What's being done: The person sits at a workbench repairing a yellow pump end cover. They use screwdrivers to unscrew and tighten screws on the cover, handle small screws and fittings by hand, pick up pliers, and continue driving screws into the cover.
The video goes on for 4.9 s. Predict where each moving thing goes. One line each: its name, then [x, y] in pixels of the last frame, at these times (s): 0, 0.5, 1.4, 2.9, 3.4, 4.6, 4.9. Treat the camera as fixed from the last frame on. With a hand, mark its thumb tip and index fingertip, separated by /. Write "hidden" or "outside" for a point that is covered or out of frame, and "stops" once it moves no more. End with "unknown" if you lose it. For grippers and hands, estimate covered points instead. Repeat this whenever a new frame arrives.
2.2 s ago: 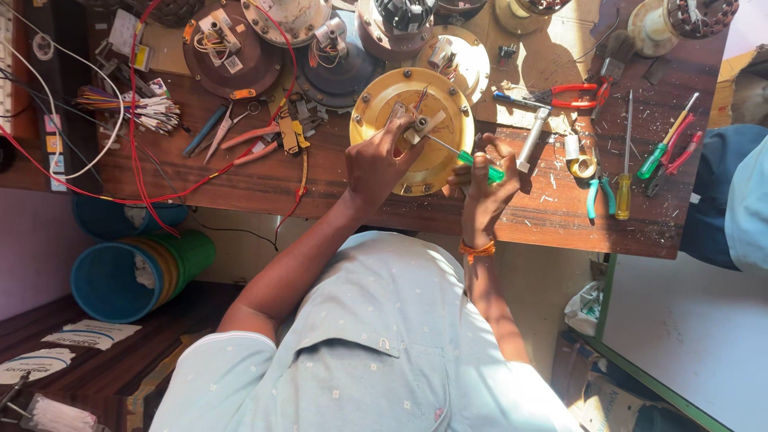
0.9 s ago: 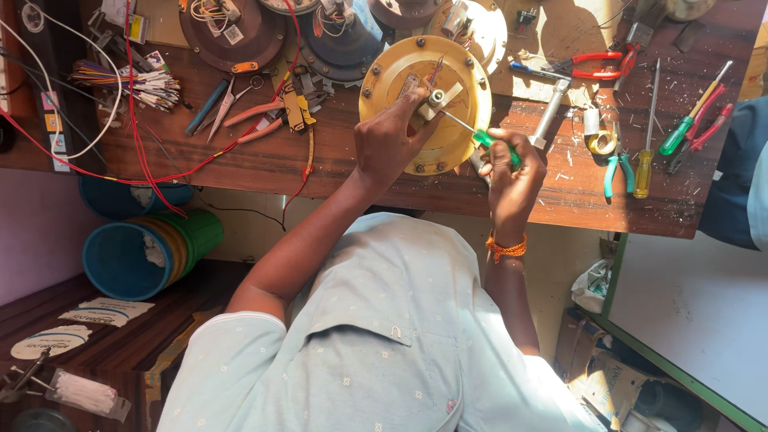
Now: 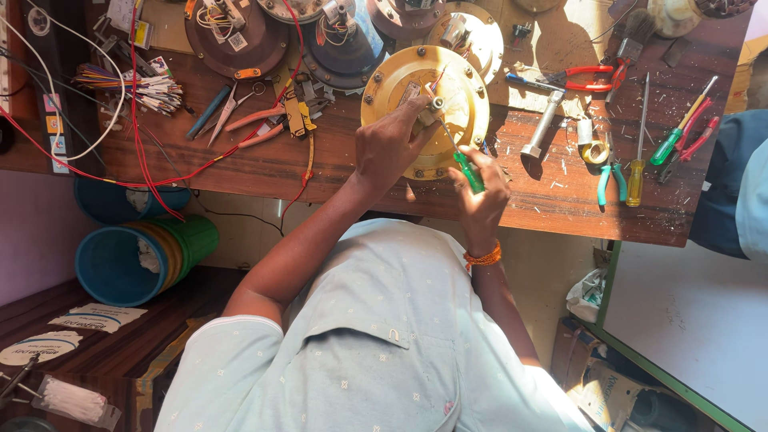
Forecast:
green-handled screwdriver: [462, 160] [460, 155] [462, 155] [449, 149] [514, 167] [429, 146] [429, 143]
left hand: [438, 124]/[428, 98] [439, 126]/[435, 89] [435, 131]/[431, 98] [426, 134]/[421, 98] [424, 137]/[413, 90] [385, 112]/[397, 95] [388, 113]/[394, 95]
right hand: [457, 168]/[467, 147] [461, 162]/[461, 138] [468, 150]/[456, 136] [456, 151]/[437, 154] [522, 157]/[505, 148] [434, 142]/[428, 146] [436, 141]/[427, 143]

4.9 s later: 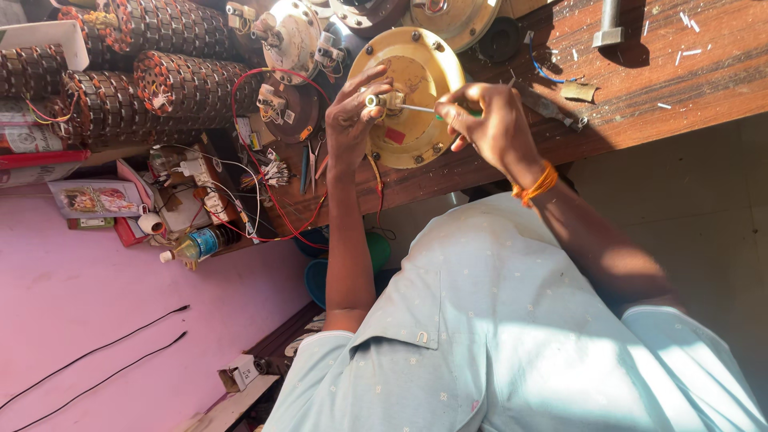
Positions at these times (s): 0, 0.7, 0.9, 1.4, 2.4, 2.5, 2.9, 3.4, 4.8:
green-handled screwdriver: [439, 112] [438, 113] [429, 117] [426, 108] [447, 111] [442, 109] [454, 110] [448, 96] [434, 105]
left hand: [385, 109]/[389, 87] [377, 106]/[381, 88] [371, 105]/[377, 88] [369, 104]/[375, 85] [321, 118]/[334, 93] [348, 122]/[347, 105] [399, 123]/[395, 117] [403, 116]/[397, 114] [399, 96]/[394, 97]
right hand: [441, 107]/[441, 111] [423, 117]/[447, 109] [419, 132]/[433, 104] [414, 118]/[435, 95] [433, 112]/[428, 99] [424, 110]/[417, 96] [426, 115]/[421, 106] [425, 94]/[416, 90] [403, 113]/[402, 101]

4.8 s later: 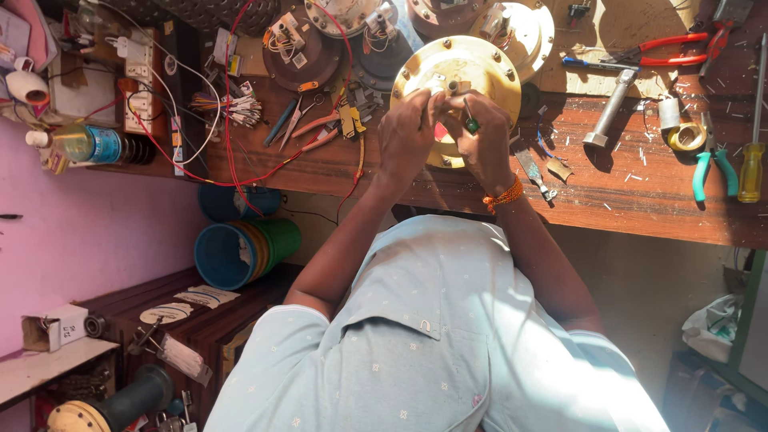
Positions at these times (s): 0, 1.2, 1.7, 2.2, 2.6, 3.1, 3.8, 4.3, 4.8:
green-handled screwdriver: [470, 122] [471, 125] [473, 125] [489, 120] [496, 109] [494, 117] [492, 120] [492, 120] [500, 109]
left hand: [439, 99]/[431, 98] [438, 111]/[430, 85] [438, 113]/[432, 90] [449, 107]/[454, 87] [460, 110]/[468, 82] [462, 105]/[463, 86] [456, 105]/[455, 88] [457, 103]/[452, 100] [448, 105]/[437, 72]
right hand: [438, 116]/[446, 105] [447, 111]/[453, 101] [447, 112]/[454, 101] [460, 102]/[465, 99] [476, 92]/[474, 90] [474, 105]/[469, 94] [457, 104]/[484, 107] [457, 109]/[467, 100] [475, 92]/[479, 86]

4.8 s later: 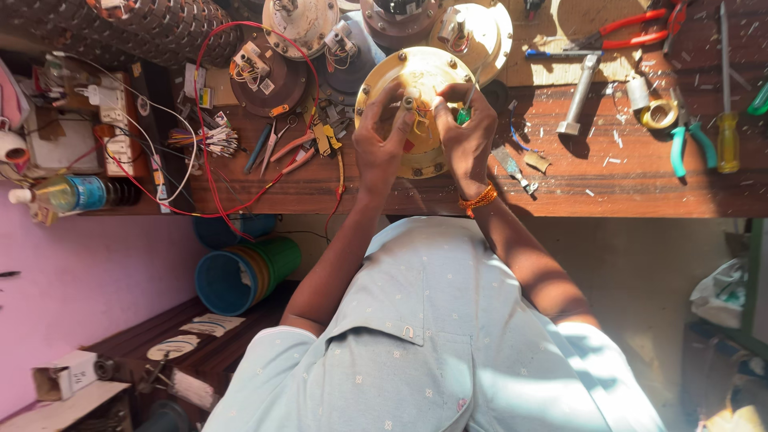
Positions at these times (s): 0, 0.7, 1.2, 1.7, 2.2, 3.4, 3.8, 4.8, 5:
green-handled screwdriver: [463, 112] [451, 121] [455, 115] [486, 134] [563, 134] [457, 125] [456, 128] [456, 105] [458, 108]
left hand: [412, 114]/[397, 83] [396, 117]/[393, 97] [400, 116]/[402, 90] [416, 116]/[419, 80] [436, 118]/[425, 82] [404, 123]/[400, 99] [404, 121]/[401, 101] [387, 140]/[403, 96] [384, 141]/[403, 96]
right hand: [437, 99]/[440, 92] [422, 117]/[421, 112] [422, 110]/[421, 105] [497, 83]/[499, 71] [541, 142]/[574, 98] [463, 114]/[479, 120] [460, 115]/[480, 124] [444, 106]/[479, 93] [451, 101]/[478, 97]

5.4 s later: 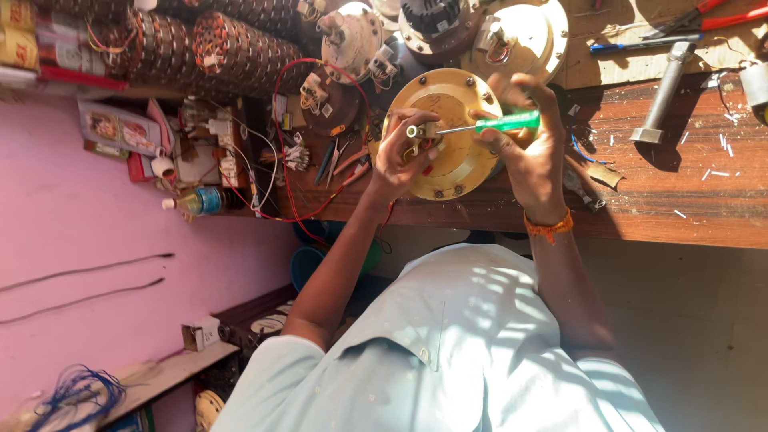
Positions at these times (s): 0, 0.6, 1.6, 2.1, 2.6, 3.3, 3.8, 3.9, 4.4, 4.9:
green-handled screwdriver: [487, 125] [494, 126] outside [654, 191] [600, 257] [684, 213] [690, 116] stops
small silver cylindrical capacitor with wires: [756, 84] [756, 84] [763, 87] [657, 156] [575, 240] [548, 238] [544, 245] [547, 251] hidden hidden
teal-handled long-nose pliers: outside outside outside outside outside outside outside outside [666, 227] [614, 216]
left hand: [434, 152]/[434, 117] [448, 156]/[441, 117] [389, 214]/[411, 155] [483, 204]/[513, 191] [554, 221]/[574, 217] [549, 164]/[570, 171] [566, 182]/[588, 184] [569, 191]/[589, 195] [593, 191]/[593, 186] [585, 198]/[603, 182]
right hand: [480, 126]/[510, 92] [480, 131]/[526, 90] outside [684, 141]/[653, 135] [588, 232]/[565, 219] [684, 162]/[712, 146] outside outside [640, 252]/[646, 201] [602, 272]/[608, 202]

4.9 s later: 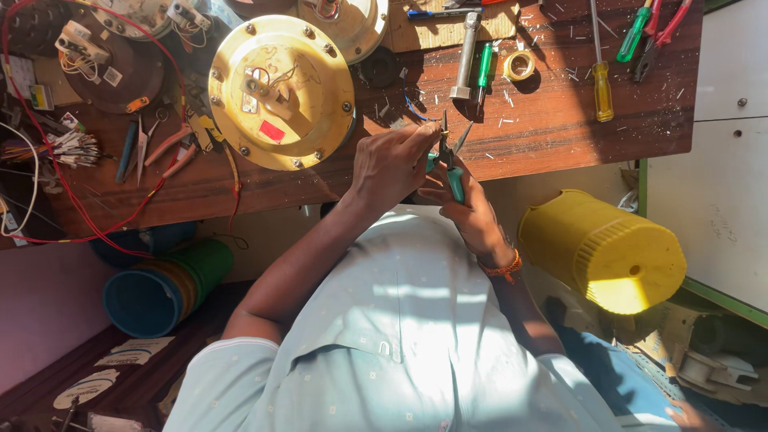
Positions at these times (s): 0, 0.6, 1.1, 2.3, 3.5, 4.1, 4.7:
teal-handled long-nose pliers: [448, 162] [440, 153] [486, 140] [452, 148] [433, 169] [428, 173] [453, 159]
left hand: [426, 147]/[439, 130] [425, 139]/[424, 141] [447, 144]/[442, 147] [413, 146]/[419, 137] [413, 175]/[409, 158] [415, 174]/[390, 163] [410, 181]/[393, 176]
right hand: [447, 213]/[441, 151] [430, 168]/[426, 154] [482, 144]/[472, 133] [445, 153]/[435, 136] [408, 187]/[422, 150] [416, 183]/[437, 128] [416, 176]/[434, 139]

